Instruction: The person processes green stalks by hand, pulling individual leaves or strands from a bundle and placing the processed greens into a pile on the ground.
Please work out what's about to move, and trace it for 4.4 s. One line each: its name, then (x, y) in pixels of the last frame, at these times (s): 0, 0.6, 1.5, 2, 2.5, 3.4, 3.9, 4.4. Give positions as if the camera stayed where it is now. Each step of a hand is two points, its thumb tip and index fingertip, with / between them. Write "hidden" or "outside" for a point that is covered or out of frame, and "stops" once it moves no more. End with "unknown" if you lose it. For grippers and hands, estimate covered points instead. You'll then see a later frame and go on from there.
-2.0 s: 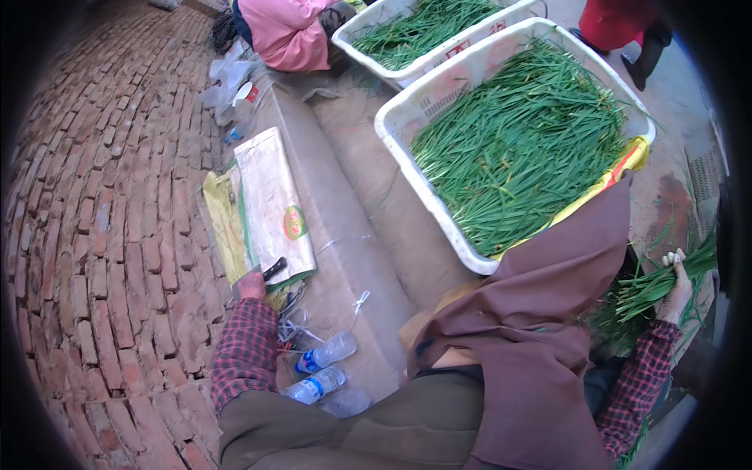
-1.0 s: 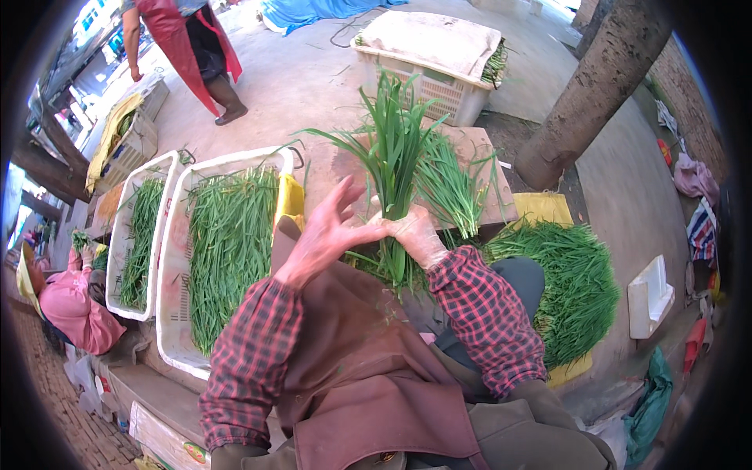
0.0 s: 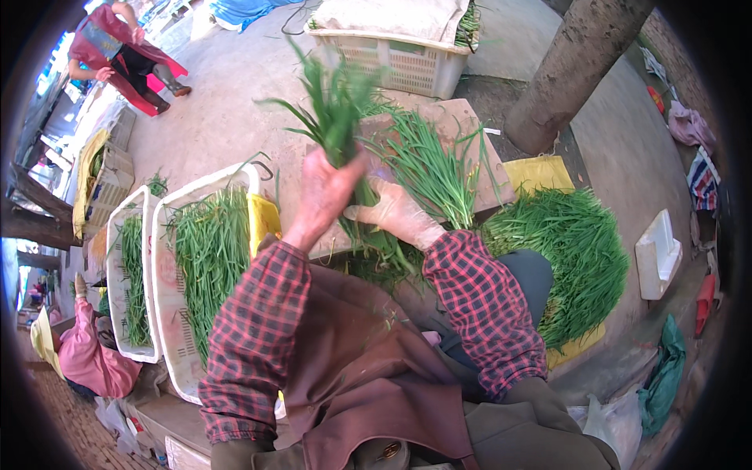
bunch of green chives: (349, 170) (313, 235) (303, 246) (301, 243) (283, 240) (297, 247) stops
left hand: (365, 158)/(361, 156) (277, 196)/(289, 202) (256, 215)/(267, 212) (258, 212)/(265, 208) (238, 208)/(244, 204) (259, 216)/(267, 213) stops
right hand: (349, 209)/(353, 172) (389, 246)/(386, 238) (453, 250)/(447, 240) (356, 262)/(357, 251) (413, 263)/(414, 251) (364, 296)/(372, 271) (363, 285)/(372, 266) (372, 279)/(378, 281)

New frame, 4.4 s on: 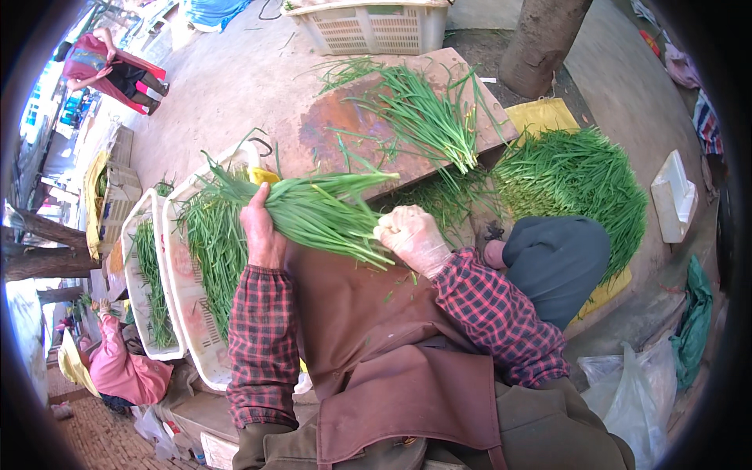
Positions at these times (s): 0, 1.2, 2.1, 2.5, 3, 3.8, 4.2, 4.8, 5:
bunch of green chives: (305, 211) (293, 214) (285, 213) (305, 209) (280, 205) (283, 211) (270, 212) (268, 220) (264, 231)
left hand: (263, 184)/(271, 180) (243, 197)/(258, 188) (234, 208)/(245, 200) (257, 204)/(266, 195) (231, 203)/(244, 191) (240, 201)/(257, 188) (221, 202)/(233, 188) (213, 204)/(224, 199) (216, 197)/(225, 192)
right hand: (382, 229)/(389, 230) (402, 212)/(400, 201) (349, 214)/(355, 202) (379, 211)/(379, 205) (372, 232)/(372, 208) (353, 224)/(347, 212) (426, 211)/(423, 210) (422, 200)/(411, 204) (395, 223)/(385, 214)

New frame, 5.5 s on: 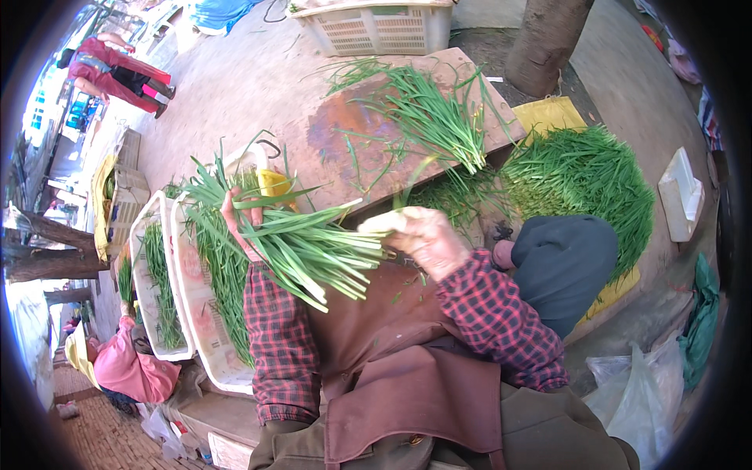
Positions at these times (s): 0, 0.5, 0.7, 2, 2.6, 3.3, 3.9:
bunch of green chives: (282, 237) (273, 258) (273, 261) (282, 255) (280, 254) (272, 255) (286, 265)
left hand: (225, 195)/(235, 189) (228, 215)/(238, 229) (236, 230)/(246, 246) (224, 210)/(235, 221) (220, 213)/(232, 224) (211, 212)/(221, 220) (239, 232)/(248, 237)
right hand: (398, 218)/(380, 216) (413, 226)/(408, 213) (421, 213)/(410, 205) (379, 257)/(374, 246) (362, 276)/(355, 259) (409, 238)/(393, 242) (404, 206)/(383, 241)

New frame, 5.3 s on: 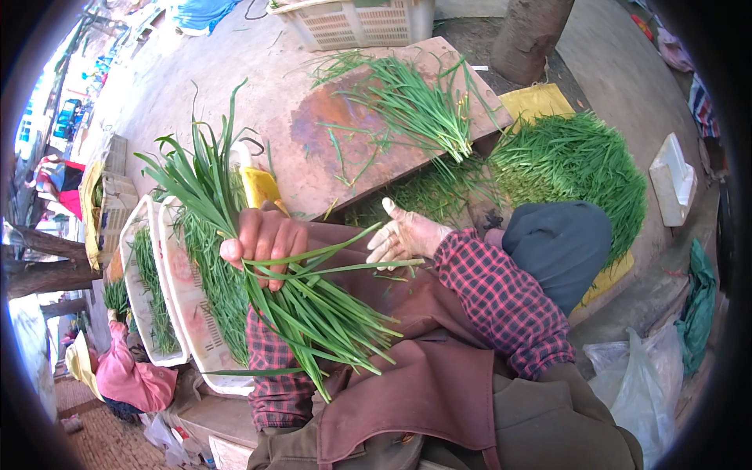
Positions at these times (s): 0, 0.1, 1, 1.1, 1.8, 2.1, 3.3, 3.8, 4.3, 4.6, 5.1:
bunch of green chives: (273, 276) (272, 275) (292, 255) (293, 252) (283, 249) (295, 238) (287, 202) (387, 173) (407, 186) (408, 187) (391, 191)
left hand: (235, 251)/(246, 260) (236, 254)/(247, 262) (242, 212)/(255, 224) (246, 206)/(258, 219) (228, 202)/(234, 213) (243, 189)/(251, 200) (255, 150)/(261, 159) (376, 130)/(355, 114) (366, 247)/(369, 237) (367, 262)/(373, 257) (399, 273)/(396, 250)
right hand: (385, 201)/(373, 247) (384, 197)/(366, 248) (376, 242)/(364, 229) (377, 240)/(366, 226) (400, 255)/(400, 224) (391, 241)/(376, 229) (380, 261)/(388, 183) (374, 209)/(364, 196) (402, 190)/(381, 186) (411, 178)/(384, 179) (382, 192)/(366, 190)

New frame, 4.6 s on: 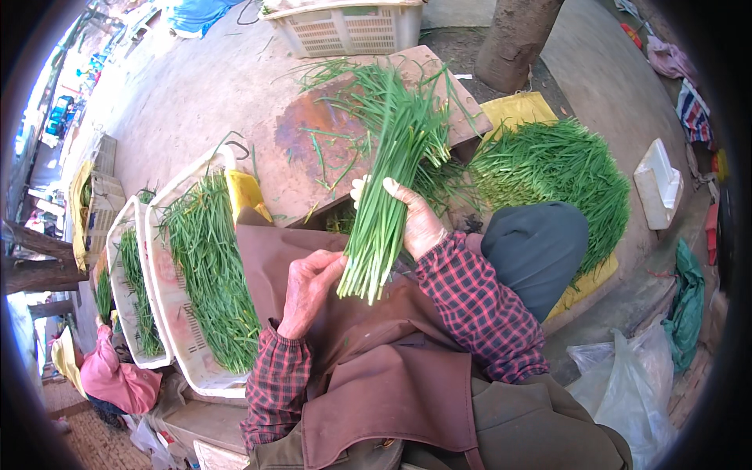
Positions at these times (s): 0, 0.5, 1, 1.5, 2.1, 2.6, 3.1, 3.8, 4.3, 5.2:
bunch of green chives: (385, 188) (369, 191) (331, 231) (325, 269) (329, 270) (326, 265) (320, 262) (320, 262) (319, 257) (320, 264)
left hand: (344, 261)/(351, 257) (375, 272)/(374, 250) (342, 305)/(344, 280) (328, 355)/(328, 339) (332, 358)/(330, 341) (327, 351)/(327, 333) (323, 351)/(323, 332) (323, 348)/(323, 329) (321, 343)/(322, 327) (315, 362)/(319, 345)
right hand: (388, 179)/(363, 181) (359, 192)/(345, 191) (348, 245)/(340, 233) (394, 180)/(389, 165) (354, 237)/(353, 223) (372, 166)/(362, 164) (373, 228)/(364, 211) (376, 180)/(372, 181) (379, 239)/(384, 236) (370, 206)/(370, 215)

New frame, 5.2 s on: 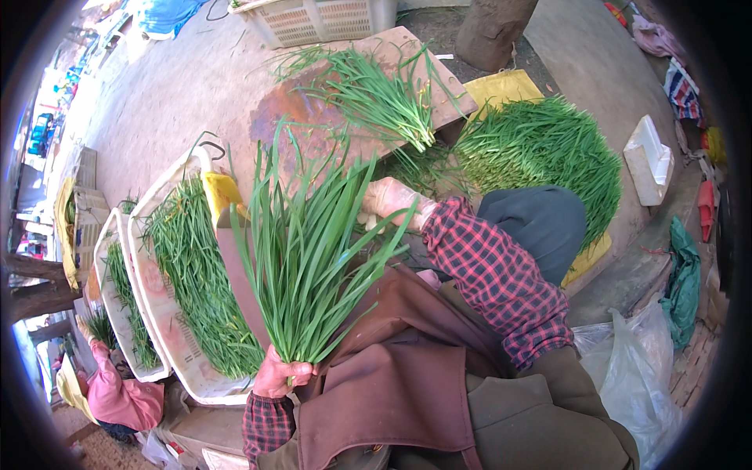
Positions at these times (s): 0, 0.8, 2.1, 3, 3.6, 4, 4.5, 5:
bunch of green chives: (305, 264) (272, 245) (300, 233) (321, 243) (307, 251) (308, 253) (319, 247) (303, 249)
left hand: (310, 368)/(312, 348) (290, 322)/(286, 306) (241, 280)/(247, 245) (260, 281)/(269, 249) (245, 296)/(249, 266) (248, 297)/(253, 269) (257, 292)/(259, 259) (245, 299)/(246, 267)
right hand: (353, 200)/(354, 209) (372, 217)/(371, 217) (346, 254)/(346, 243) (325, 228)/(325, 236) (371, 217)/(366, 196) (336, 239)/(330, 232) (358, 196)/(347, 187) (344, 227)/(341, 215)

